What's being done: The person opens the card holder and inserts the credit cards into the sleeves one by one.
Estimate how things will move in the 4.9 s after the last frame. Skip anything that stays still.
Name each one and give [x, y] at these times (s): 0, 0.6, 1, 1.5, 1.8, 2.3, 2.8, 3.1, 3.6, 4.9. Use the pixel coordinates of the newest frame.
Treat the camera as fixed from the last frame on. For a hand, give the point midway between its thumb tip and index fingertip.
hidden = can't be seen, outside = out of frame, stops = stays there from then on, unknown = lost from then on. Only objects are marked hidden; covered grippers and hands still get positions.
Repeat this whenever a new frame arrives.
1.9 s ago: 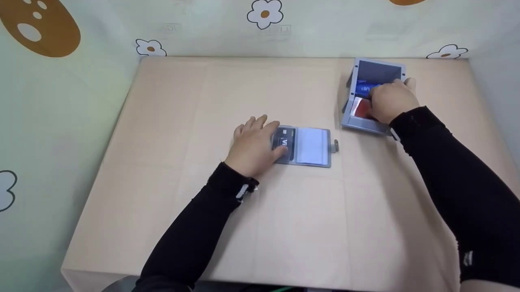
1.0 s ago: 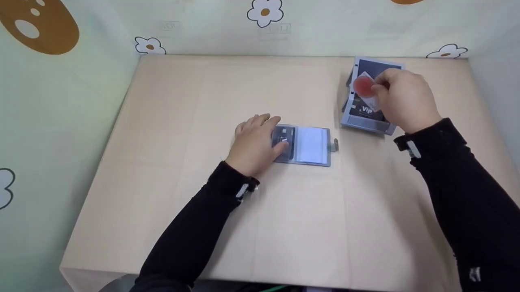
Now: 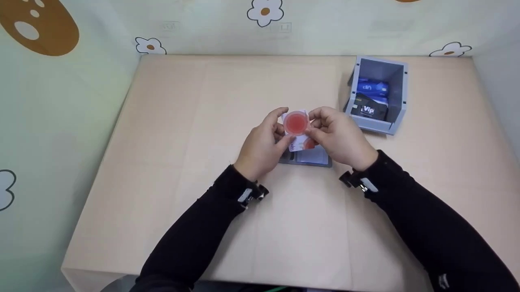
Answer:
gray card holder: [302, 154] [302, 154] [302, 154] [307, 145] stops
white card with red circles: [298, 131] [295, 130] [289, 132] [289, 136] [289, 138] [292, 139] [294, 141] [296, 142] [300, 143] [312, 145]
left hand: [287, 125] [283, 124] [279, 124] [279, 128] [281, 130] [284, 133] [286, 136] [286, 137] [288, 141] [301, 154]
right hand: [302, 129] [318, 128] [327, 134] [324, 140] stops

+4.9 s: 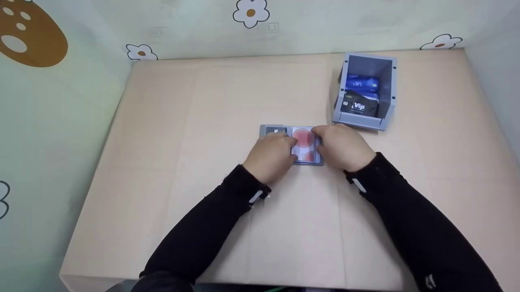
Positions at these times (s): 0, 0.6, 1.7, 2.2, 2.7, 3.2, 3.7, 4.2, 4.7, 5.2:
white card with red circles: [303, 144] [306, 145] [305, 142] [294, 141] [283, 140] [276, 142] stops
left hand: [292, 153] [302, 154] [301, 150] [294, 139] [277, 138] [268, 143] [268, 145] [269, 148] [271, 149] unknown
right hand: [313, 142] [314, 139] [314, 135] [315, 134] [314, 136] [314, 137] [319, 126] [357, 101] [359, 108] unknown

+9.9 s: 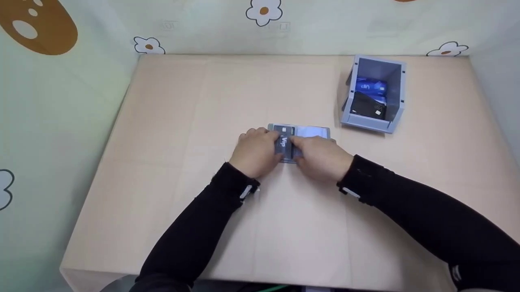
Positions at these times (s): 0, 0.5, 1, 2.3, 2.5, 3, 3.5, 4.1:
plain black chip card: [369, 106] [369, 106] [369, 106] [363, 102] [364, 100] [372, 89] [322, 117] [296, 128]
left hand: [277, 147] [278, 147] [281, 142] [283, 139] [283, 139] [283, 139] [285, 131] [285, 127]
right hand: [289, 151] [312, 130] [364, 98] [367, 103] [369, 101] [376, 89] [329, 117] [304, 130]

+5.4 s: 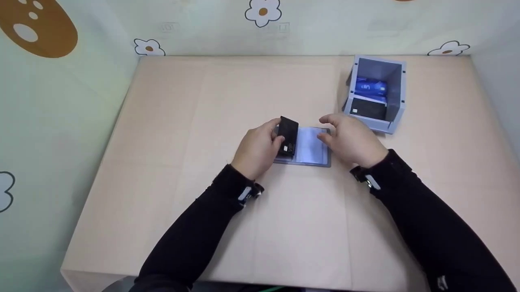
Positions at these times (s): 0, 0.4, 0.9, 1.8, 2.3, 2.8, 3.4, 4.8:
plain black chip card: [287, 137] [287, 139] [289, 141] [292, 142] [290, 144] [292, 144] [295, 143] [311, 145]
left hand: [279, 130] [279, 132] [280, 136] [283, 138] [282, 140] [284, 140] [286, 140] [300, 156]
right hand: [317, 131] [321, 133] [321, 137] stops

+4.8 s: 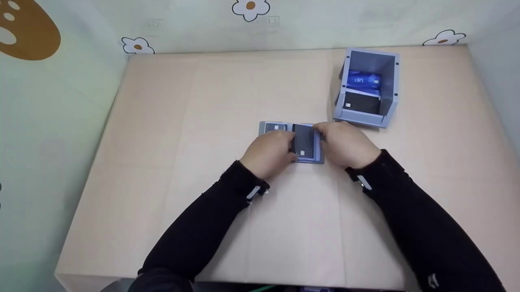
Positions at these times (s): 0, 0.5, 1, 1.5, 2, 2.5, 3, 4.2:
left hand: [293, 153] [301, 152] [301, 154] [299, 153] [302, 151] stops

